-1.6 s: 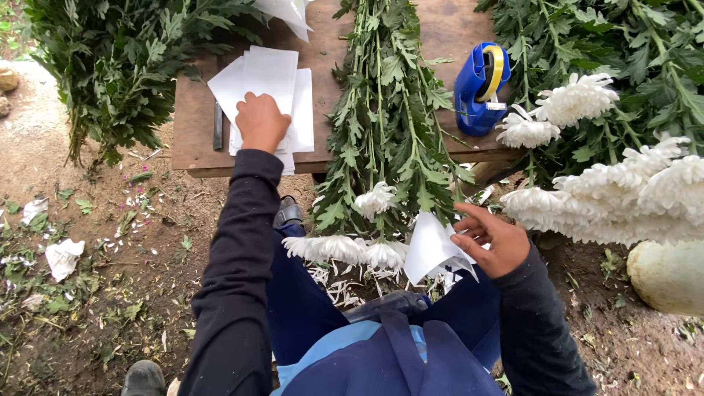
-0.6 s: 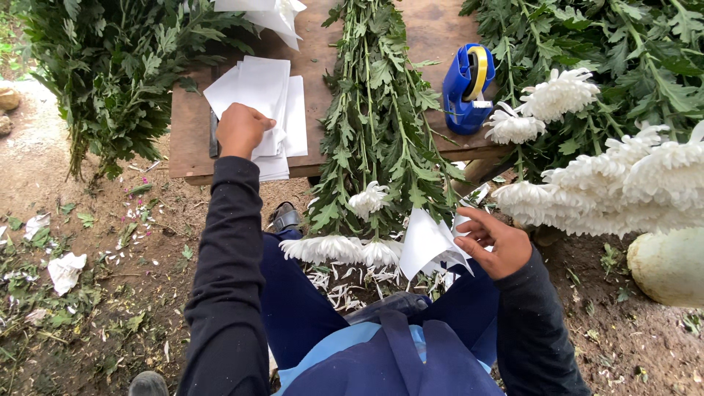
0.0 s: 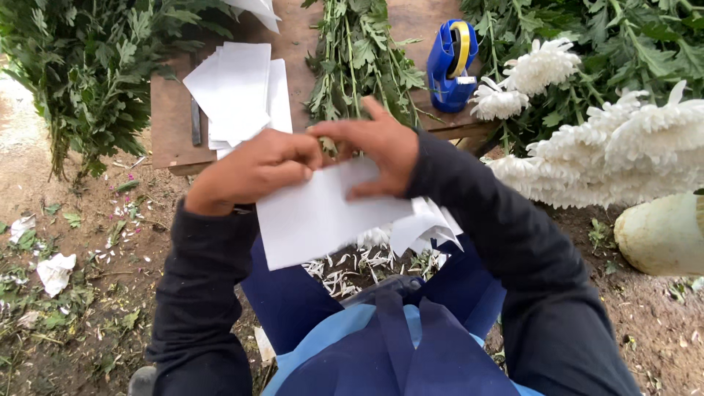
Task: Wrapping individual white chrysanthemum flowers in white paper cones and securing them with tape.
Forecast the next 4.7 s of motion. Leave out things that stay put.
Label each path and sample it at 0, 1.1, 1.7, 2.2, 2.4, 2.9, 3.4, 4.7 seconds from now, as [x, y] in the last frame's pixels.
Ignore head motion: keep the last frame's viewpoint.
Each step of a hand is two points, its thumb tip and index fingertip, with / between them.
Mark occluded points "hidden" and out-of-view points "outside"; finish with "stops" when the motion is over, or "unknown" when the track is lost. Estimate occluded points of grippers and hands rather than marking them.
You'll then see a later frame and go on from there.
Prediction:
white paper sheet: [324, 213] [205, 158] [322, 157] [340, 167] [338, 164] [350, 161] [359, 186] [359, 172]
white chrysanthemum with leafy stem: hidden [359, 152] [347, 153] [359, 171] [359, 169] [357, 164] [361, 176] [358, 178]
left hand: [305, 175]/[310, 183] [183, 189]/[166, 165] [322, 164]/[322, 153] [326, 168]/[326, 165] [321, 162]/[327, 158] [332, 155]/[328, 153] [340, 170]/[320, 166] [354, 177]/[356, 179]
right hand: [347, 203]/[314, 137] [350, 95]/[354, 133] [351, 121]/[359, 150] [393, 160]/[393, 139] [395, 152]/[399, 138] [369, 148]/[370, 140] [389, 169]/[395, 154] [374, 202]/[366, 192]

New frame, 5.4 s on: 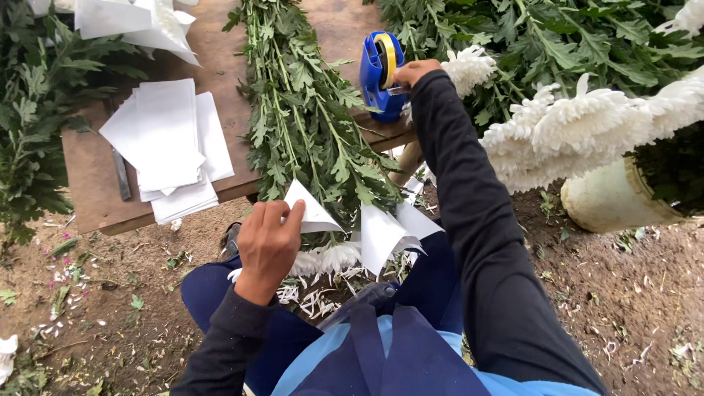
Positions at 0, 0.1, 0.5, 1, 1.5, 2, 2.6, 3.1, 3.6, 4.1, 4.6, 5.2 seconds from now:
white paper sheet: [167, 130] [167, 130] [167, 130] [167, 130] [167, 130] [167, 130] [167, 130] [161, 121] [242, 217] [156, 220] [155, 220] [312, 231]
white chrysanthemum with leafy stem: [341, 255] [341, 255] [341, 255] [341, 255] [341, 255] [341, 255] [341, 255] [341, 255] [341, 255] [341, 255] [388, 220] [355, 222]
left hand: [295, 207]/[297, 209] [295, 207]/[297, 209] [296, 207]/[296, 214] [297, 208]/[301, 211] [291, 206]/[297, 214] [298, 221]/[299, 219] [202, 150]/[174, 148] [158, 134]/[163, 137] [179, 239]/[190, 185] [120, 262]/[102, 234] [130, 266]/[113, 240] [293, 240]/[300, 230]
right hand: [391, 74]/[392, 81] [398, 82]/[398, 85] [396, 102]/[394, 109] [318, 179]/[310, 166] [308, 194]/[274, 162] [324, 193]/[304, 146] [338, 202]/[325, 161] [341, 203]/[331, 175] [289, 202]/[292, 192] [351, 214]/[349, 223] [386, 191]/[375, 199] [363, 175]/[345, 191]

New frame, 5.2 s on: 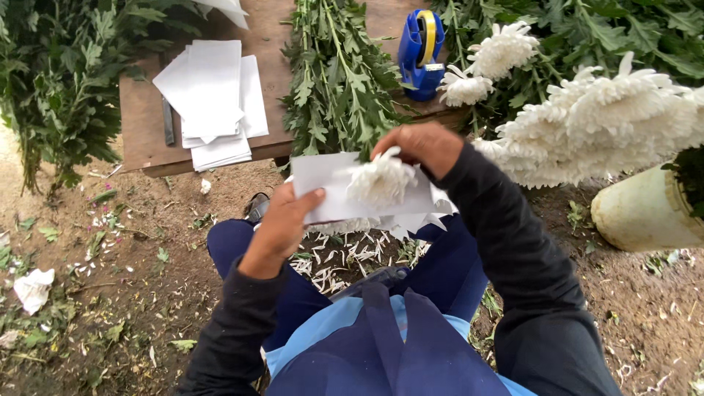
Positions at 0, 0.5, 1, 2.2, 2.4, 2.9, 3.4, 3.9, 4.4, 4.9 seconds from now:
white paper sheet: [339, 187] [365, 191] [361, 190] [368, 188] [374, 189] [373, 189] [367, 187] [362, 185] [360, 190] [352, 187]
white chrysanthemum with leafy stem: [382, 178] [369, 204] [370, 208] [366, 201] [367, 202] [367, 203] [364, 201] [361, 199] [358, 205] [352, 200]
left hand: [320, 195]/[327, 188] [326, 202]/[336, 204] [323, 196]/[333, 189] [362, 205]/[367, 204] [365, 207]/[367, 203] [363, 209]/[364, 205] [359, 206]/[362, 210] [358, 204]/[360, 209] stops
right hand: [395, 134]/[375, 152] [409, 189]/[411, 164] [400, 179]/[404, 171] [407, 189]/[405, 186] [416, 25]/[409, 16] [415, 63]/[436, 61] [423, 79]/[425, 85] [403, 106]/[401, 103] [365, 195]/[340, 147] [357, 211]/[347, 147]

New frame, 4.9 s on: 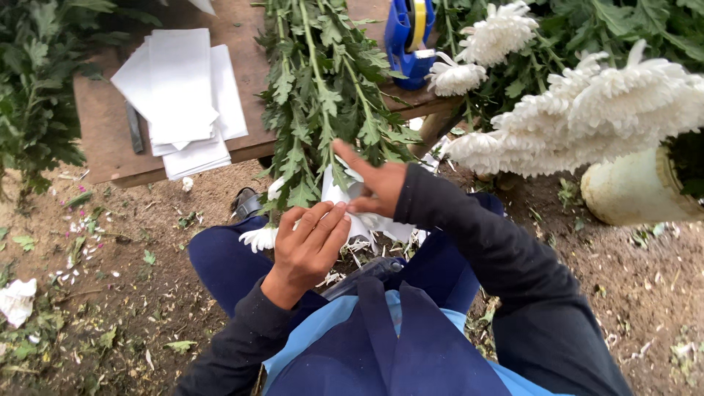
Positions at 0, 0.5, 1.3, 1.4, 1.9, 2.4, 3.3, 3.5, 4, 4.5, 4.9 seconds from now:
white paper sheet: [343, 204] [326, 188] [340, 183] [341, 183] [332, 184] [318, 186] [318, 186] hidden hidden hidden hidden
white paper sheet: [180, 82] [180, 82] [180, 64] [179, 64] [277, 203] [223, 180] [170, 187] [179, 188] [258, 221] [299, 201] [305, 213]
white chrysanthemum with leafy stem: [343, 209] [335, 192] [346, 190] [346, 189] [341, 190] [333, 191] hidden hidden hidden hidden hidden
white chrysanthemum with leafy stem: hidden hidden [312, 227] [312, 227] [312, 227] [312, 227] [300, 224] [290, 183] [323, 159] [323, 215] [338, 219]
left hand: [345, 223]/[351, 227] [356, 221]/[357, 223] [208, 107]/[193, 110] [203, 109]/[198, 117] [264, 180]/[271, 180] [168, 195]/[180, 181] [138, 228]/[120, 214] [158, 223]/[141, 205] [222, 232]/[217, 216] [290, 198]/[298, 214] [290, 212]/[303, 207]
right hand: [350, 217]/[335, 148] [333, 204]/[321, 186] [355, 202]/[350, 187] [355, 203]/[350, 187] [300, 198]/[287, 165] [316, 147]/[318, 151] [315, 193]/[312, 209] [372, 124]/[321, 157] [424, 105]/[361, 137] [367, 203]/[346, 196] [353, 206]/[348, 194]

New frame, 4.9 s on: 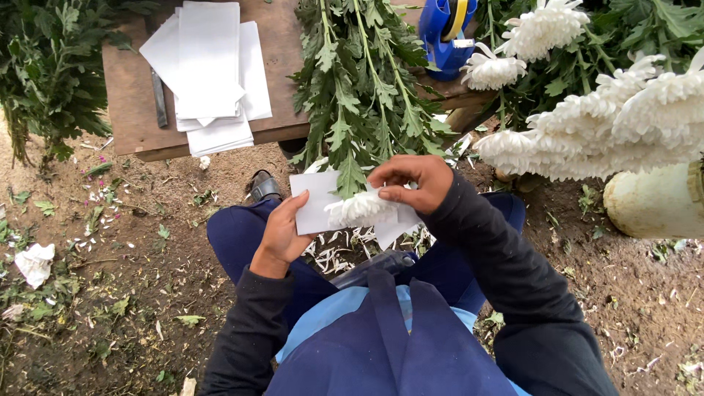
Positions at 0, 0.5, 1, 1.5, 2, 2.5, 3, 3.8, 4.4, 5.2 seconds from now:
white paper sheet: [324, 200] [326, 202] [331, 203] [345, 200] [362, 226] [376, 233] [351, 239] [356, 240] [368, 219] [336, 207]
white chrysanthemum with leafy stem: [361, 209] [362, 210] [368, 210] [392, 206] [381, 208] [374, 206] [371, 208] [347, 214] [417, 179] [345, 209]
left hand: [310, 198]/[322, 194] [308, 210]/[330, 192] [312, 227]/[340, 184] [331, 218]/[345, 198] [334, 229]/[336, 196] [338, 266]/[355, 233] [320, 240]/[318, 235] [321, 241]/[333, 232] [331, 210]/[350, 185] [316, 193]/[322, 182]
right hand: [377, 197]/[372, 184] [369, 158]/[365, 162] [366, 183]/[353, 181] [395, 177]/[386, 169] [382, 180]/[372, 174] [390, 165]/[370, 169] [378, 181]/[372, 158] [359, 201]/[341, 197] [464, 138]/[420, 152] [361, 198]/[359, 191]

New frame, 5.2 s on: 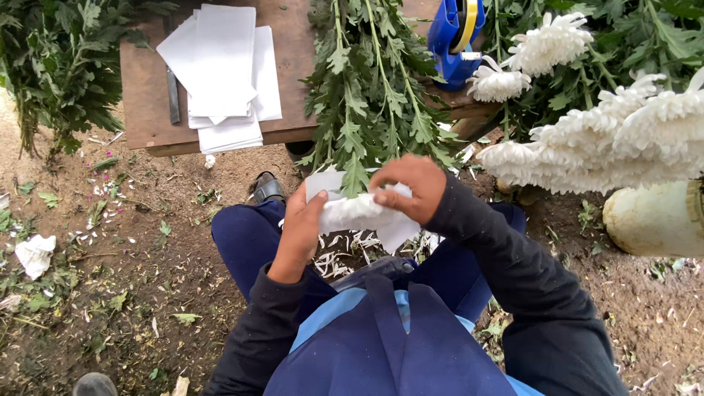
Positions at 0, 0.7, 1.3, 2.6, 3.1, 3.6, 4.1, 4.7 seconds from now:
white paper sheet: [343, 209] [350, 203] [372, 205] [366, 193] [374, 190] [372, 188] [377, 203] [378, 206]
white chrysanthemum with leafy stem: [354, 210] [395, 207] [385, 206] [385, 204] [374, 216] [370, 208] [376, 211] [377, 213]
left hand: [325, 195]/[331, 185] [330, 195]/[336, 197] [339, 200]/[343, 187] [341, 189]/[334, 194] [364, 201]/[363, 195] [365, 209]/[366, 205] [362, 210]/[366, 208] [364, 215]/[366, 215]
right hand: [370, 201]/[369, 194] [407, 171]/[411, 179] [418, 190]/[412, 174] [407, 167]/[407, 158] [374, 206]/[368, 200] [377, 233]/[365, 223] [471, 28]/[468, 17] [471, 46]/[477, 45]

